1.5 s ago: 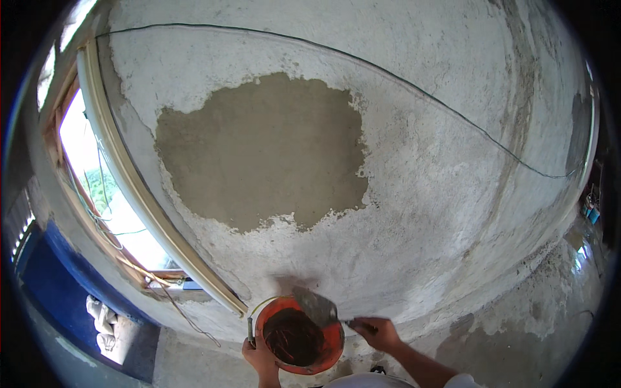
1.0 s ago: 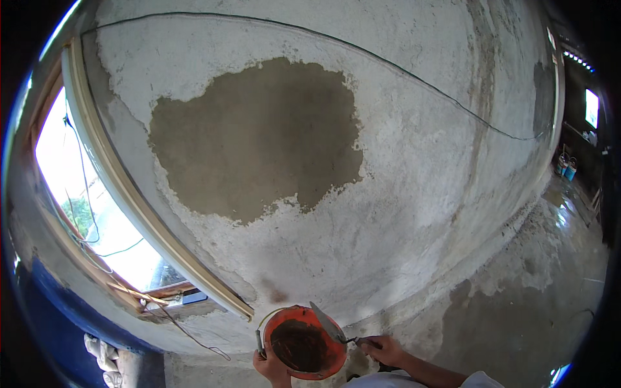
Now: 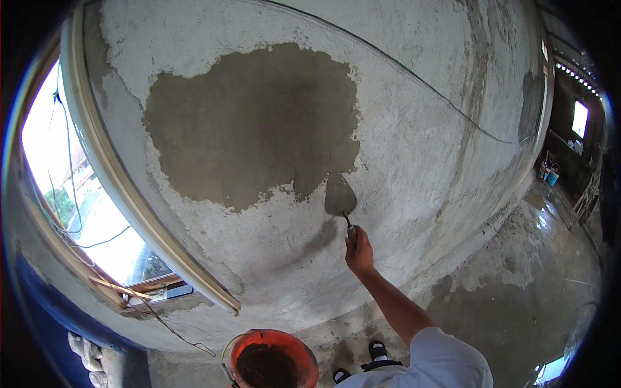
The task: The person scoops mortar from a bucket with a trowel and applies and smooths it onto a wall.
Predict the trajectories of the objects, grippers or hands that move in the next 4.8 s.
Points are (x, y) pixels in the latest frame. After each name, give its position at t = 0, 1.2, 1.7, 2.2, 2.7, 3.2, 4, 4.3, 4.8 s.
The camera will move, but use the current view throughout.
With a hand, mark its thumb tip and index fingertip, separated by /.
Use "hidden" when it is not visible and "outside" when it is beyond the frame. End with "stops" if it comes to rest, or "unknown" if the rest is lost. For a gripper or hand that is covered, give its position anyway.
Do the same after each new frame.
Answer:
orange mortar bucket: (273, 361) (281, 358) (285, 332) (307, 314) (310, 313) (302, 325) (298, 330) (303, 327) (309, 321)
pointed metal trowel: (342, 201) (311, 285) (312, 340) (315, 321) (327, 306) (335, 229) (324, 193) (316, 224) (338, 251)
left hand: (236, 374)/(242, 377) (240, 369)/(246, 373) (246, 338)/(253, 346) (278, 327)/(275, 340) (262, 321)/(268, 330) (261, 334)/(270, 345) (259, 340)/(267, 347) (262, 337)/(269, 344) (266, 328)/(272, 339)
right hand: (348, 239)/(355, 225) (338, 311)/(340, 295) (354, 343)/(346, 328) (336, 320)/(330, 321) (372, 297)/(360, 313) (367, 251)/(367, 240) (356, 230)/(355, 218) (352, 242)/(350, 235) (366, 273)/(369, 262)

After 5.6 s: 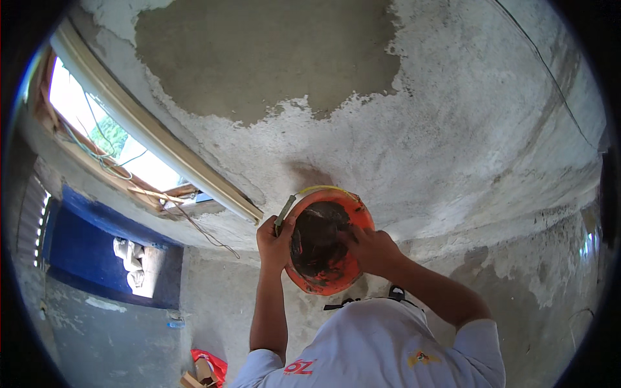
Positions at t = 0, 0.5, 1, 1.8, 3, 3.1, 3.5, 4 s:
orange mortar bucket: (327, 241) (324, 240) (324, 245) (316, 257) (280, 273) (280, 272) (279, 271) (285, 266)
pointed metal trowel: (335, 233) (324, 243) (324, 252) (394, 176) (346, 130) (342, 124) (338, 120) (326, 115)
left hand: (291, 218)/(286, 234) (293, 216)/(287, 230) (298, 223)/(290, 232) (271, 245)/(274, 256) (244, 265)/(248, 276) (244, 265)/(248, 276) (241, 266)/(245, 275) (246, 260)/(249, 269)
right hand: (355, 253)/(345, 236) (344, 260)/(344, 254) (340, 250)/(335, 256) (427, 217)/(411, 221) (360, 183)/(364, 167) (360, 175)/(363, 158) (357, 175)/(360, 157) (354, 167)/(355, 151)

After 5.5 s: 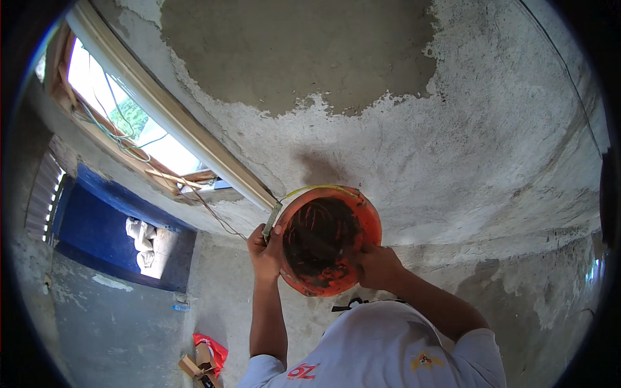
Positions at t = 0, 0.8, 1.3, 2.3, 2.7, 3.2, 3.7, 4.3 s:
orange mortar bucket: (328, 242) (328, 247) (325, 254) (309, 238) (301, 256) (300, 278) (280, 278) (282, 268)
pointed metal trowel: (342, 254) (327, 256) (345, 252) (321, 242) (370, 200) (356, 132) (348, 151) (345, 144)
left hand: (277, 224)/(274, 242) (280, 224)/(273, 240) (288, 227)/(282, 242) (261, 228)/(264, 232) (259, 252)/(264, 258) (262, 272)/(265, 284) (246, 274)/(250, 283) (245, 266)/(249, 276)
right hand: (358, 263)/(347, 248) (345, 274)/(333, 250) (372, 266)/(370, 261) (367, 256)/(353, 265) (408, 240)/(398, 247) (380, 183)/(388, 164) (371, 190)/(376, 175) (371, 186)/(372, 169)

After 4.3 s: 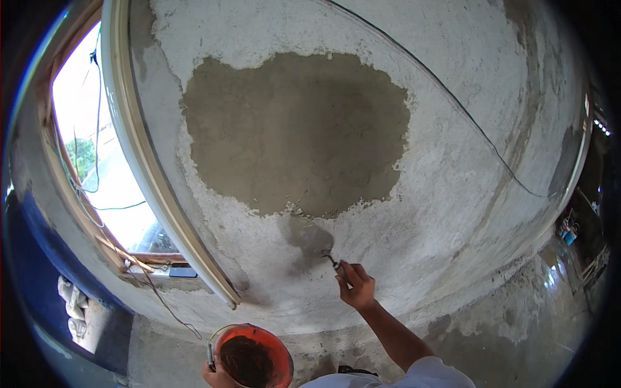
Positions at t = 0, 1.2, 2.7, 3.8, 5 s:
orange mortar bucket: (253, 358) (262, 340) (267, 339) (262, 343) (263, 344)
pointed metal trowel: (315, 242) (326, 228) (329, 217) (311, 228) (348, 200)
left hand: (214, 356)/(220, 367) (221, 336)/(224, 346) (228, 334)/(230, 346) (223, 338)/(226, 346) (225, 341)/(229, 351)
right hand: (339, 276)/(341, 261) (341, 268)/(347, 252) (342, 262)/(348, 247) (333, 265)/(334, 251) (347, 252)/(356, 237)

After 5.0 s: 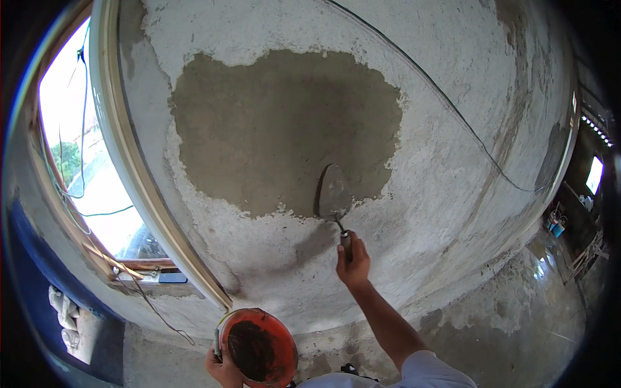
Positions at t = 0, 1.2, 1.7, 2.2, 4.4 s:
orange mortar bucket: (258, 347) (271, 344) (306, 331) (307, 324) (258, 331)
pointed metal trowel: (336, 199) (327, 323) (317, 334) (316, 321) (267, 336)
left hand: (220, 347)/(225, 357) (231, 340)/(235, 353) (273, 329)/(274, 345) (290, 325)/(285, 337) (217, 309)/(215, 323)
right hand: (337, 250)/(346, 235) (348, 352)/(352, 339) (350, 336)/(341, 328) (343, 329)/(330, 320) (294, 350)/(289, 342)

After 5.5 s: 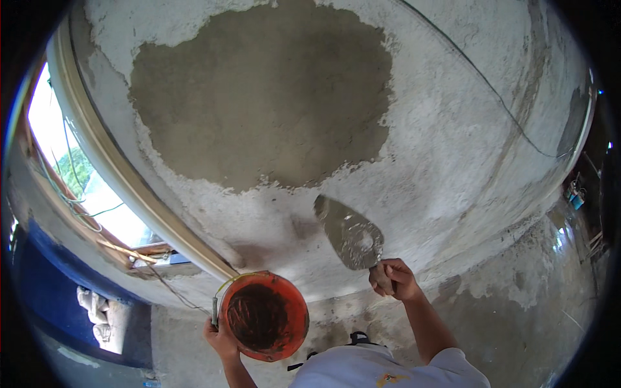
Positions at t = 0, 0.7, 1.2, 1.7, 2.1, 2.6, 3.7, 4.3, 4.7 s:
orange mortar bucket: (264, 315) (267, 323) (259, 331) (249, 344) (248, 342) (252, 339) stops
pointed metal trowel: (356, 241) (378, 229) (315, 237) (298, 202) (308, 219) (288, 219) (286, 218) (311, 192) (301, 202)
left hand: (219, 313)/(223, 320) (221, 323)/(227, 328) (218, 330)/(225, 341) (213, 344)/(219, 354) (210, 343)/(215, 351) (215, 339)/(220, 348) (218, 343)/(223, 354) stops
right hand: (389, 268)/(373, 278) (400, 264)/(375, 265) (345, 271)/(344, 254) (326, 244)/(329, 229) (333, 254)/(336, 240) (321, 250)/(319, 236) (321, 250)/(318, 234) (332, 238)/(335, 223) (329, 240)/(330, 225)

